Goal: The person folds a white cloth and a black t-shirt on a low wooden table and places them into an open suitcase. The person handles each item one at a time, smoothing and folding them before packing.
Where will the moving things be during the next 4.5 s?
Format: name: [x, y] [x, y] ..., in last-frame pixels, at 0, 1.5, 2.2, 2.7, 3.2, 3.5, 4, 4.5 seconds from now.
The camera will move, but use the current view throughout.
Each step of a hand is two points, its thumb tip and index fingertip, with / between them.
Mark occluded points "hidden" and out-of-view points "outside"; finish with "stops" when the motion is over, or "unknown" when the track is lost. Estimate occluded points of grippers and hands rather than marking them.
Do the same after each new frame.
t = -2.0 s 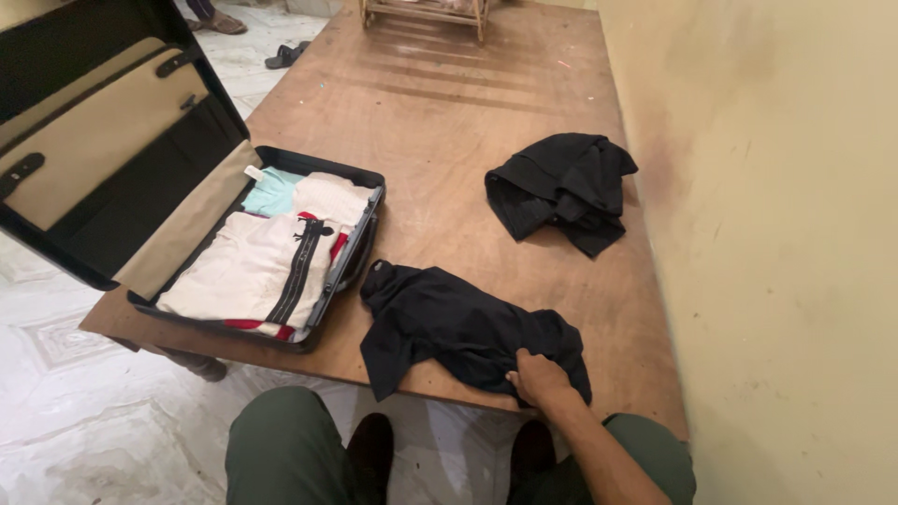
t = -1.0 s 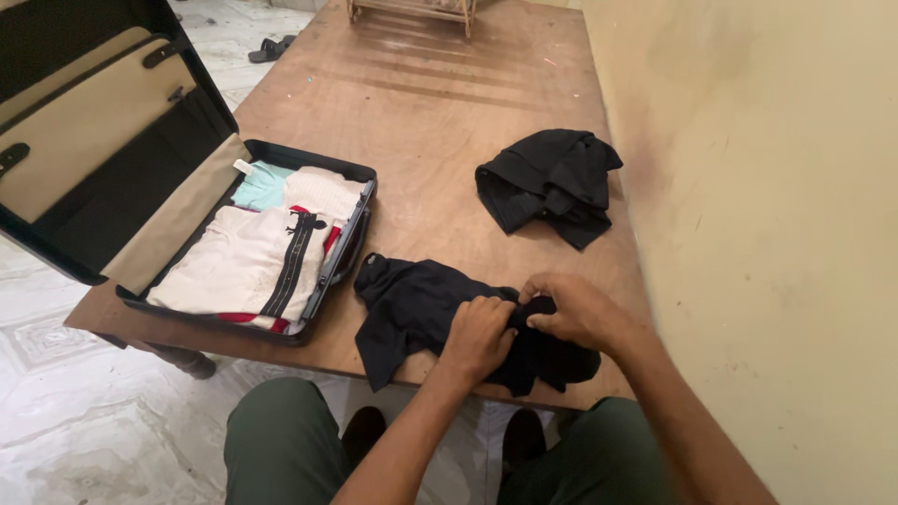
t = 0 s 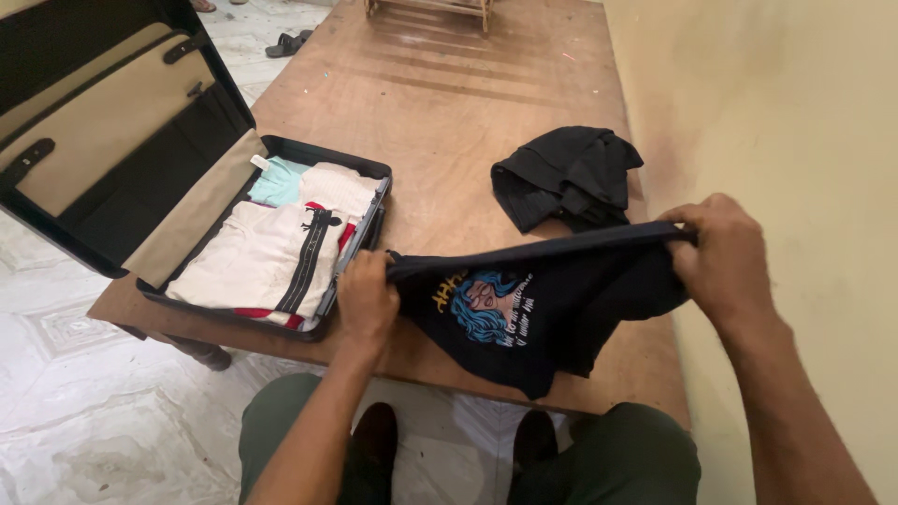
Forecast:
black t-shirt with blue graphic print: [533, 297] [540, 155] [529, 261] [529, 269] [527, 270] [532, 268] [531, 270] [514, 278]
left hand: [383, 280]/[389, 262] [361, 206]/[380, 188] [377, 353]/[387, 347] [372, 359]/[377, 337] [388, 362]/[373, 339] [382, 359]/[371, 349] [374, 365]/[368, 333] [402, 240]/[372, 221]
right hand: [670, 234]/[664, 218] [776, 244]/[774, 236] [664, 395]/[656, 385] [667, 404]/[662, 390] [652, 400]/[646, 375] [653, 392]/[652, 383] [675, 394]/[674, 389] [647, 296]/[667, 279]

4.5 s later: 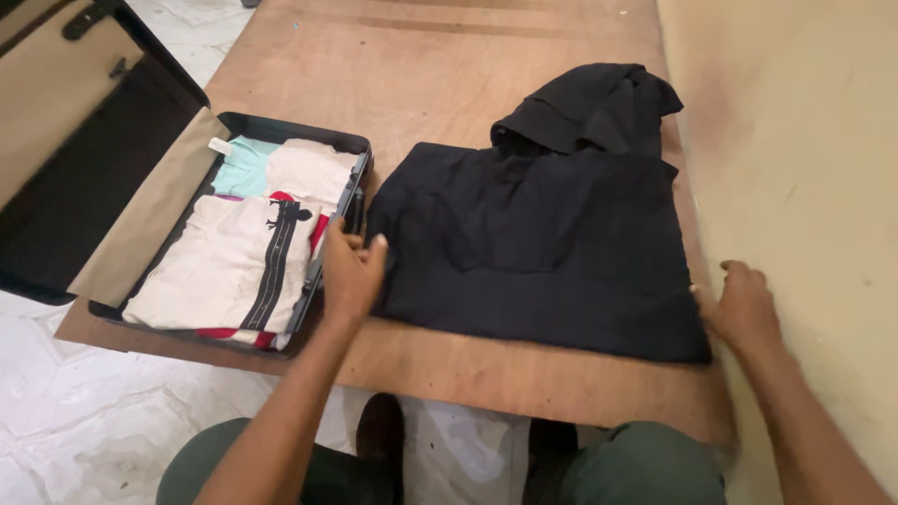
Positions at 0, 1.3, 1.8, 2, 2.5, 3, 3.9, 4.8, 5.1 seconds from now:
left hand: [383, 239]/[345, 217] [405, 363]/[387, 326] [402, 372]/[365, 337] [395, 376]/[354, 342] [429, 368]/[404, 326] [448, 374]/[425, 332] [445, 385]/[420, 341] [406, 381]/[375, 341] [395, 378]/[366, 339]
right hand: [699, 284]/[728, 261] [591, 379]/[588, 346] [429, 372]/[440, 321] [462, 374]/[476, 327] [523, 363]/[552, 325] [624, 351]/[680, 336] [627, 341]/[659, 313] [602, 394]/[629, 348] [664, 389]/[707, 358]

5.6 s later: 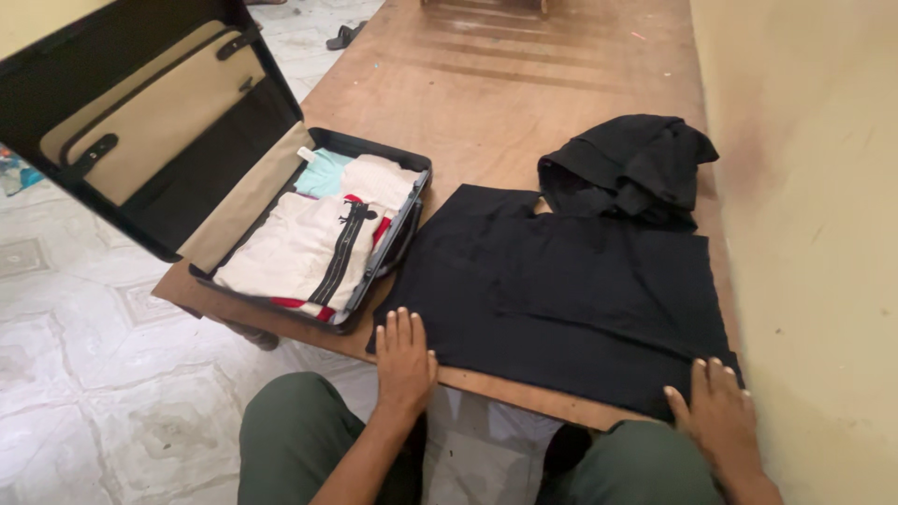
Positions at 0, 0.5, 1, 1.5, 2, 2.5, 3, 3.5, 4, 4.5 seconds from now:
left hand: [434, 353]/[413, 316] [428, 349]/[406, 313] [500, 336]/[487, 294] [485, 288]/[464, 255] [489, 281]/[469, 250] [488, 283]/[468, 252] [489, 284]/[469, 253] [491, 285]/[470, 254] [479, 302]/[456, 267] [429, 335]/[404, 298]
right hand: [670, 392]/[702, 363] [682, 391]/[728, 370] [640, 383]/[669, 348] [642, 385]/[669, 351] [647, 380]/[671, 347] [607, 366]/[626, 328] [600, 360]/[613, 317] [635, 364]/[663, 328] [638, 369]/[663, 333] [641, 369]/[668, 334]

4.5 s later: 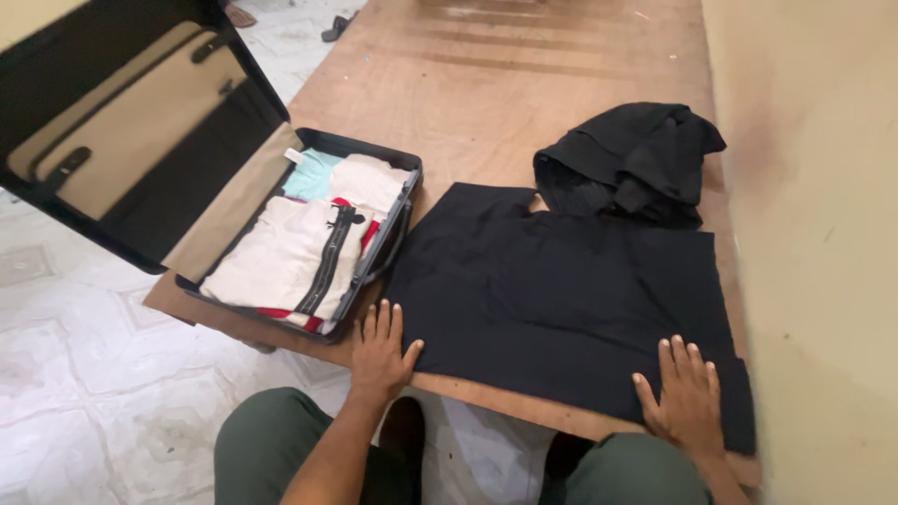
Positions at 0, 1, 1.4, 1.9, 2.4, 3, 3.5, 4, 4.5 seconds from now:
black t-shirt with blue graphic print: [561, 303] [561, 303] [561, 303] [562, 308] [562, 294] [531, 321] [542, 330] [549, 335] [560, 337]
left hand: [419, 343]/[394, 305] [391, 338]/[389, 313] [444, 251]/[441, 227] [457, 203]/[452, 174] [460, 182]/[458, 177] [382, 309]/[397, 279] [440, 300]/[439, 259] [441, 296]/[451, 283] [456, 345]/[451, 326]
right hand: [639, 377]/[667, 340] [641, 365]/[670, 332] [673, 288]/[685, 270] [694, 260]/[707, 235] [707, 250]/[714, 233] [702, 366]/[695, 344] [675, 356]/[685, 343] [679, 362]/[690, 349] [648, 347]/[662, 326]

